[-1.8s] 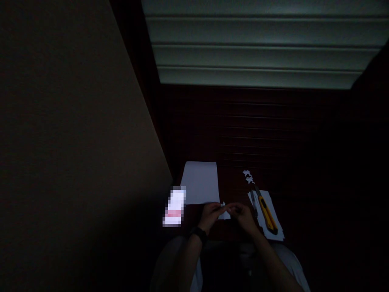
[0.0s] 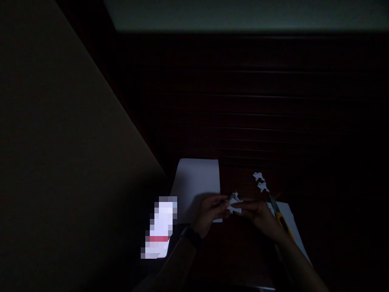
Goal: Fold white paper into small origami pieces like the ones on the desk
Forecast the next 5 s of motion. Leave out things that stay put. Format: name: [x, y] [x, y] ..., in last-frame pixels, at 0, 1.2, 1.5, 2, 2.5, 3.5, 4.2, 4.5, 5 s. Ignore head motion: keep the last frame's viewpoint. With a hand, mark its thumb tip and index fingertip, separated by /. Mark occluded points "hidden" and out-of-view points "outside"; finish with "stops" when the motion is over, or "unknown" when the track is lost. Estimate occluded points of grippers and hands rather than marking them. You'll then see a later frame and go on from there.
left hand: [228, 203]/[228, 198] [231, 202]/[231, 196] [231, 203]/[231, 196] [234, 206]/[236, 201] [230, 205]/[230, 199] [231, 206]/[229, 196] [236, 213]/[235, 209] stops
right hand: [239, 211]/[233, 205] [240, 202]/[236, 203] [241, 203]/[238, 202] [242, 202]/[240, 202] [240, 201]/[246, 191] [239, 202]/[241, 195] [238, 209]/[239, 200] [236, 205]/[238, 199] [237, 205]/[239, 199]

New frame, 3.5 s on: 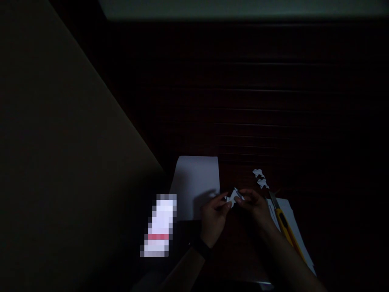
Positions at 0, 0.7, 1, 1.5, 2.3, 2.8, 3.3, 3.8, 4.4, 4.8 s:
small folded white paper piece: [233, 196] [235, 205] [236, 202] [237, 203] [236, 204] [238, 206] [238, 205] [239, 206] [236, 205] [237, 203]
left hand: [231, 203]/[229, 193] [236, 210]/[235, 206] [236, 208]/[235, 205] [238, 210]/[235, 206] [237, 210]/[235, 208] [239, 210]/[236, 208] [240, 211]/[237, 209] [241, 212]/[238, 211] [240, 213]/[235, 206] [242, 214]/[232, 197]
right hand: [239, 199]/[241, 192] [238, 206]/[239, 197] [236, 202]/[238, 196] [237, 202]/[239, 196] [238, 203]/[240, 195] [240, 204]/[240, 197] [238, 203]/[239, 195] [239, 204]/[239, 196] [239, 202]/[240, 195] [236, 209]/[236, 194]

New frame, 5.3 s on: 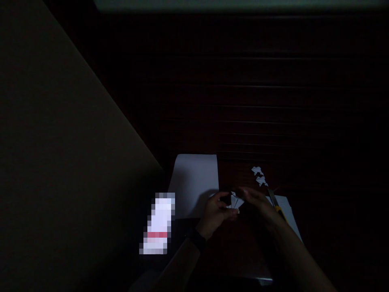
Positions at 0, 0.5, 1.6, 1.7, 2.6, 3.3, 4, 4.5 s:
small folded white paper piece: [235, 202] [234, 207] [235, 204] [234, 202] [237, 213] [231, 205] [230, 202] [231, 201]
left hand: [238, 210]/[230, 195] [236, 207]/[232, 200] [238, 208]/[233, 197] [236, 205]/[231, 196] [231, 204]/[234, 209] [226, 198]/[227, 193] stops
right hand: [244, 192]/[237, 189] [236, 199]/[233, 193] [237, 201]/[238, 191] [237, 199]/[238, 189] [237, 203]/[235, 200] [233, 206]/[230, 203] stops

